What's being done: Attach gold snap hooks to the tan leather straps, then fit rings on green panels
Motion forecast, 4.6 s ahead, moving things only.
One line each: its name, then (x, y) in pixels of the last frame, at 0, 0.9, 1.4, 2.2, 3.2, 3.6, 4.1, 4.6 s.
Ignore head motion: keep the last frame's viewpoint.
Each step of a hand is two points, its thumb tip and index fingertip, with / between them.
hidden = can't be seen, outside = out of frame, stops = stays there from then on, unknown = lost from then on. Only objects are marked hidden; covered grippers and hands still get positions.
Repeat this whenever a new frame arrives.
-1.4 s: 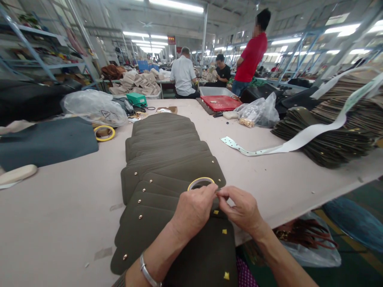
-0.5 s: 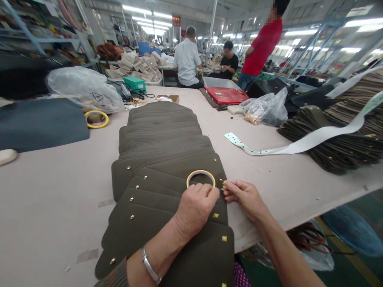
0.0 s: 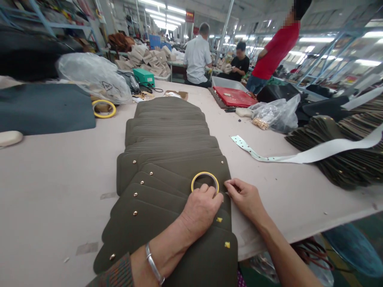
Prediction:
yellow tape roll: (205, 185) (204, 185) (204, 185) (201, 181) (216, 191) (213, 182) (207, 181) (207, 180)
left hand: (218, 202)/(216, 203) (217, 199)/(215, 201) (216, 199)/(216, 201) (213, 193)/(215, 195) (227, 204)/(232, 197) (227, 198)/(226, 205) (220, 197)/(218, 199) (219, 197)/(218, 199)
right hand: (228, 185)/(225, 188) (227, 186)/(223, 185) (231, 180)/(231, 175) (227, 189)/(225, 192) (240, 207)/(236, 209) (231, 189)/(229, 195) (227, 179)/(226, 184) (226, 177)/(225, 173)

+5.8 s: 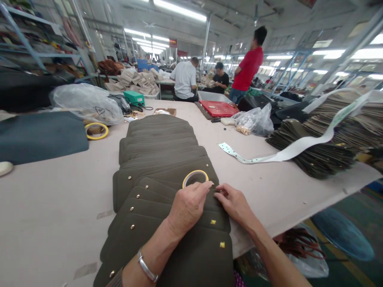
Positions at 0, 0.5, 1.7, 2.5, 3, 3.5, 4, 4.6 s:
yellow tape roll: (196, 181) (200, 192) (196, 187) (192, 183) (187, 180) (197, 186) (195, 188) (193, 184)
left hand: (206, 192)/(212, 182) (211, 204)/(215, 190) (207, 200)/(206, 202) (204, 195)/(204, 196) (198, 187)/(201, 189) (209, 196)/(212, 179) (206, 196)/(208, 198) (204, 196)/(204, 198)
right hand: (218, 193)/(217, 192) (221, 202)/(215, 204) (213, 184)/(212, 186) (212, 183)/(210, 185) (214, 193)/(214, 198) (222, 197)/(216, 191) (218, 197)/(212, 200) (212, 175)/(212, 178)

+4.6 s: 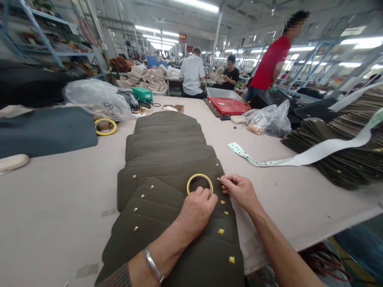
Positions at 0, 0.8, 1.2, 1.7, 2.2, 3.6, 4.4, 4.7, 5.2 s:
yellow tape roll: (200, 187) (199, 186) (197, 185) (195, 181) (199, 185) (194, 187) (203, 183) (217, 184) (213, 183)
fanned stack of studded green panels: (174, 237) (174, 237) (174, 237) (174, 237) (175, 239) (176, 249) (173, 240) (175, 229) (175, 229)
left hand: (211, 201)/(212, 203) (210, 200)/(210, 204) (208, 196)/(209, 200) (209, 191)/(213, 185) (211, 195)/(216, 180) (208, 200)/(210, 187) (214, 194)/(218, 177) (228, 198)/(233, 183) (223, 198)/(229, 187)
right hand: (221, 178)/(221, 181) (222, 183)/(219, 183) (218, 180)/(217, 184) (221, 198)/(220, 200) (219, 198)/(215, 200) outside (236, 266)/(236, 262) (251, 216)/(246, 209) (233, 198)/(227, 198)

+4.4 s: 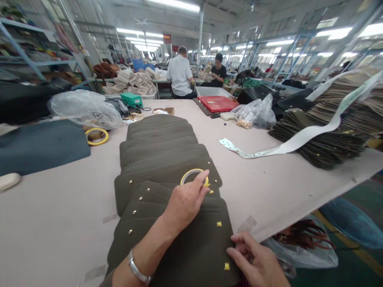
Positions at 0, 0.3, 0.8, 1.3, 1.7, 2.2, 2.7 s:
yellow tape roll: (194, 179) (207, 179) (205, 178) (196, 179) (193, 177) (191, 179) (190, 180)
fanned stack of studded green panels: (174, 235) (174, 225) stops
left hand: (205, 188)/(207, 172) (218, 190)/(221, 176) (214, 191)/(218, 180) (208, 186)/(209, 193) (206, 187)/(207, 190) (202, 187)/(203, 190) (201, 186)/(203, 189)
right hand: (230, 249)/(231, 246) (238, 203)/(233, 197) (222, 189)/(217, 191) (215, 186)/(214, 191) (217, 177)/(218, 182) (214, 180)/(215, 183) (218, 182)/(217, 185)

